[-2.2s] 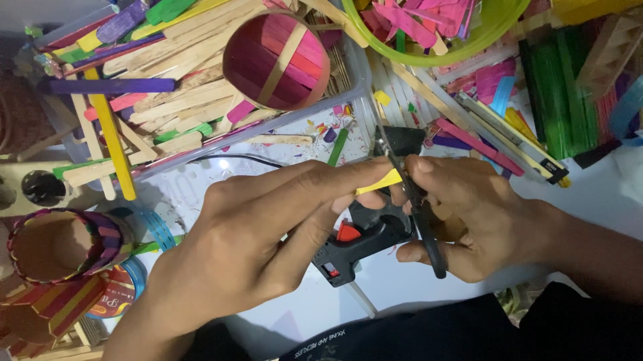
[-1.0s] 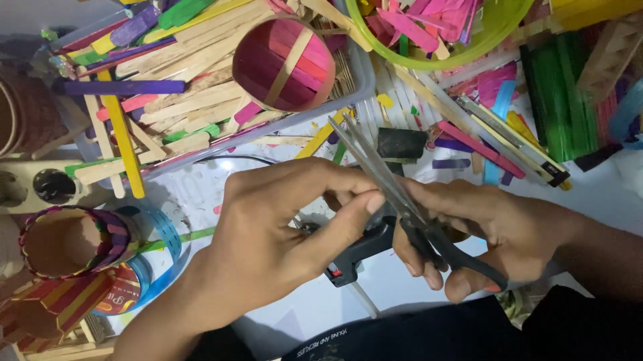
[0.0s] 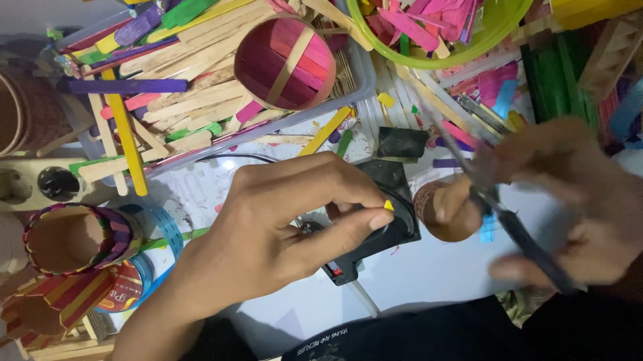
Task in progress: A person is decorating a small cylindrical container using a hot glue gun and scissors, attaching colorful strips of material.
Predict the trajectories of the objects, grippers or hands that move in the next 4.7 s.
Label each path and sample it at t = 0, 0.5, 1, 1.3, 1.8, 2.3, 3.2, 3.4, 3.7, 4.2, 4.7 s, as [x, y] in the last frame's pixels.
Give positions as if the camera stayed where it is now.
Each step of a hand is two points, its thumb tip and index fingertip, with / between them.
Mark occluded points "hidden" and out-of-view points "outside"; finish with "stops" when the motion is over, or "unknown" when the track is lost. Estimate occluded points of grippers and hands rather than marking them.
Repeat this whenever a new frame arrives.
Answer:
black-handled scissors: [489, 197] [446, 206] [417, 206] [412, 203] [409, 202] [407, 203] [402, 203] [420, 186] [461, 147] [445, 117] [460, 112]
small yellow stick piece: [389, 206] [387, 193] [385, 181] [381, 178] [381, 185] [379, 185] [375, 187] [371, 185] [383, 186] [390, 194] [418, 212]
left hand: [383, 216]/[381, 213] [382, 210]/[383, 199] [380, 201]/[377, 196] [375, 192]/[373, 195] [377, 196]/[379, 199] [373, 196]/[373, 203] [373, 194]/[369, 205] [368, 194]/[365, 202] [373, 196]/[374, 194] [380, 204]/[387, 197] [410, 224]/[414, 215]
right hand: [487, 269]/[484, 171] [477, 278]/[450, 183] [453, 279]/[423, 180] [451, 278]/[423, 182] [447, 276]/[418, 182] [443, 275]/[420, 186] [433, 270]/[415, 186] [443, 265]/[431, 171] [478, 226]/[472, 151] [504, 153]/[478, 132] [423, 227]/[423, 202]

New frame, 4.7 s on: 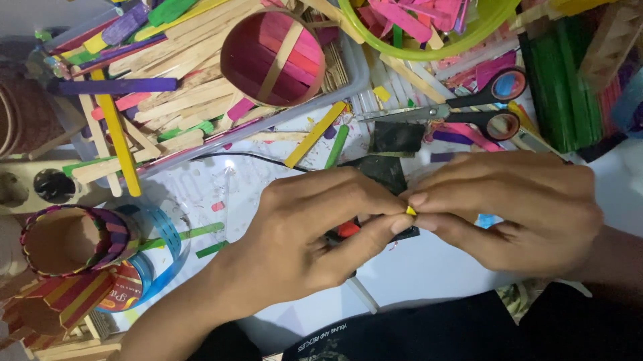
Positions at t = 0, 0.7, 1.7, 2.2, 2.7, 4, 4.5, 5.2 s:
small yellow stick piece: [411, 211] [410, 214] [406, 186] [392, 136] [386, 140] stops
red printed paper cup with craft-stick base: [272, 58] [272, 58] [272, 58] [272, 58] [272, 58] [231, 157] [236, 165] [241, 164]
black hot glue gun: [344, 239] [344, 239] [344, 239] [344, 239] [344, 239] [438, 231] [445, 218] [446, 216]
left hand: [402, 224]/[406, 214] [390, 221]/[409, 208] [369, 194]/[366, 185] [300, 132]/[278, 148] [322, 118]/[301, 105] [225, 176]/[207, 164] [230, 182]/[224, 171] [232, 181]/[227, 169]
right hand: [418, 225]/[417, 199] [419, 221]/[414, 203] [418, 191]/[416, 181] [404, 133]/[410, 130] [411, 194]/[387, 167] [433, 257]/[396, 191] [437, 232]/[421, 227] [428, 253]/[415, 227]

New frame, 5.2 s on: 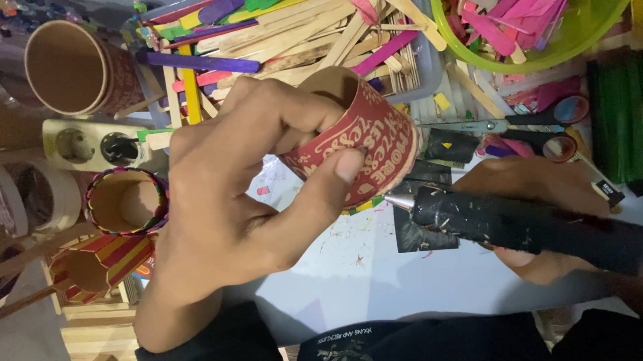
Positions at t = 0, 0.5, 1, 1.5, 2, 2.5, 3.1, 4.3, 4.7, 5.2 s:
red printed paper cup with craft-stick base: [358, 138] [356, 139] [358, 138] [359, 138] [359, 137] [353, 134] [353, 132] [341, 116] [358, 122] [365, 122]
black hot glue gun: [512, 224] [514, 221] [514, 222] [515, 220] [517, 227] [517, 218] [519, 214] [380, 230] [394, 227] [394, 227]
left hand: [349, 153]/[341, 142] [347, 155]/[337, 141] [350, 153]/[340, 140] [349, 153]/[339, 139] [348, 151]/[337, 138] [342, 149]/[330, 140] [343, 147]/[330, 134] [327, 124]/[307, 117] [352, 137]/[329, 128] [361, 136]/[338, 127]
right hand: [482, 260]/[464, 234] [496, 259]/[457, 216] [526, 252]/[471, 232] [502, 264]/[466, 224] [545, 248]/[490, 188] [514, 268]/[479, 233] [496, 238]/[461, 187] [398, 256]/[371, 223] [459, 148]/[469, 135] [453, 145]/[454, 133]

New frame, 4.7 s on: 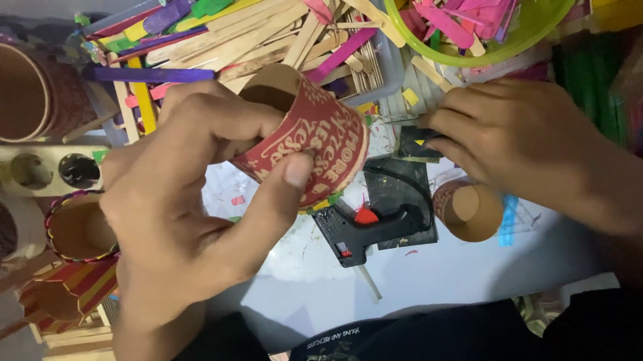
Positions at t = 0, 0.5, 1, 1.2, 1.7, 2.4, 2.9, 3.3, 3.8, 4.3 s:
small yellow stick piece: [420, 142] [416, 139] [415, 142] [417, 154] [424, 199] [416, 187] [401, 190] [404, 190] [399, 206] [396, 203]
red printed paper cup with craft-stick base: [304, 137] [311, 137] [315, 137] [323, 138] [357, 148] [358, 141] [354, 142] [356, 140] [362, 154] [364, 156]
left hand: [301, 153]/[277, 145] [310, 151]/[286, 143] [312, 155]/[296, 139] [319, 153]/[302, 140] [365, 161]/[354, 142] [362, 152]/[358, 132] [360, 151]/[355, 135] [361, 151]/[353, 137] [365, 161]/[360, 149] [367, 165]/[366, 151]
right hand: [430, 144]/[439, 130] [425, 141]/[425, 129] [424, 139]/[437, 139] [433, 158]/[428, 145] [434, 211]/[427, 199] [435, 203]/[420, 178] [434, 221]/[415, 192] [471, 246]/[422, 205] [429, 224]/[409, 206] [423, 224]/[405, 206]

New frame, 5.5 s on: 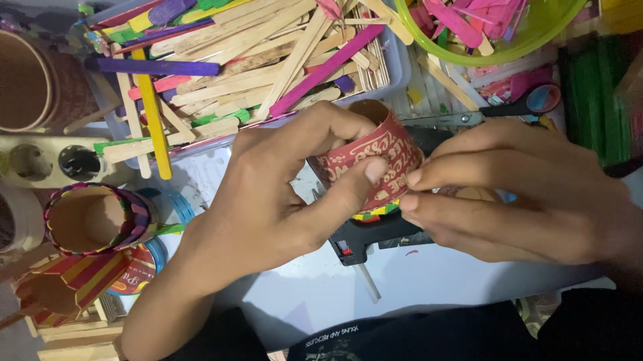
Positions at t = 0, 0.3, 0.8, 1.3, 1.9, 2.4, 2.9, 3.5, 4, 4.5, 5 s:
small yellow stick piece: [396, 203] [396, 206] [396, 212] [396, 215] [396, 218] [402, 212] [398, 206] [425, 197] [429, 201] [431, 207] [433, 214]
red printed paper cup with craft-stick base: [371, 157] [369, 160] [369, 166] [371, 167] [372, 167] [374, 164] [381, 153] [412, 140] [411, 136] [405, 143] [406, 141]
left hand: [378, 163]/[375, 152] [383, 168]/[380, 157] [385, 170]/[385, 158] [388, 172]/[388, 160] [394, 179]/[399, 161] [384, 171]/[387, 148] [372, 162]/[381, 142] [423, 203]/[411, 179] [422, 208]/[416, 187] [432, 206]/[417, 209] [425, 213]/[419, 205]
right hand: [419, 220]/[406, 197] [419, 224]/[397, 198] [434, 243]/[406, 205] [428, 243]/[407, 205] [433, 229]/[401, 202] [466, 249]/[470, 213] [499, 236]/[470, 237] [457, 217]/[440, 187] [446, 230]/[438, 191] [451, 229]/[433, 209] [469, 239]/[434, 197]

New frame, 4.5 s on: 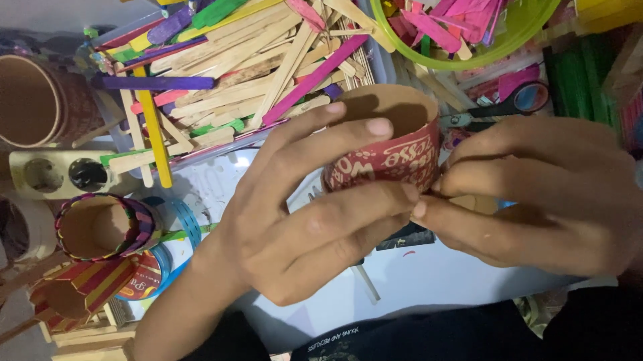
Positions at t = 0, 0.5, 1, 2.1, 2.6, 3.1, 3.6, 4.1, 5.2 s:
small yellow stick piece: [409, 206] [411, 212] hidden [407, 218] hidden hidden hidden hidden [389, 197]
left hand: [406, 204]/[394, 208] [398, 211]/[394, 204] [413, 211]/[400, 211] [397, 220]/[400, 211] [384, 270]/[398, 227] [404, 213]/[405, 222] [409, 221]/[393, 233] [405, 218]/[403, 215] [411, 211]/[378, 175]
right hand: [435, 227]/[416, 208] [451, 236]/[413, 196] [431, 220]/[418, 210] [456, 238]/[431, 201] [486, 252]/[434, 220] [469, 237]/[427, 203] [471, 244]/[428, 211] [459, 239]/[425, 206] [448, 227]/[428, 193]

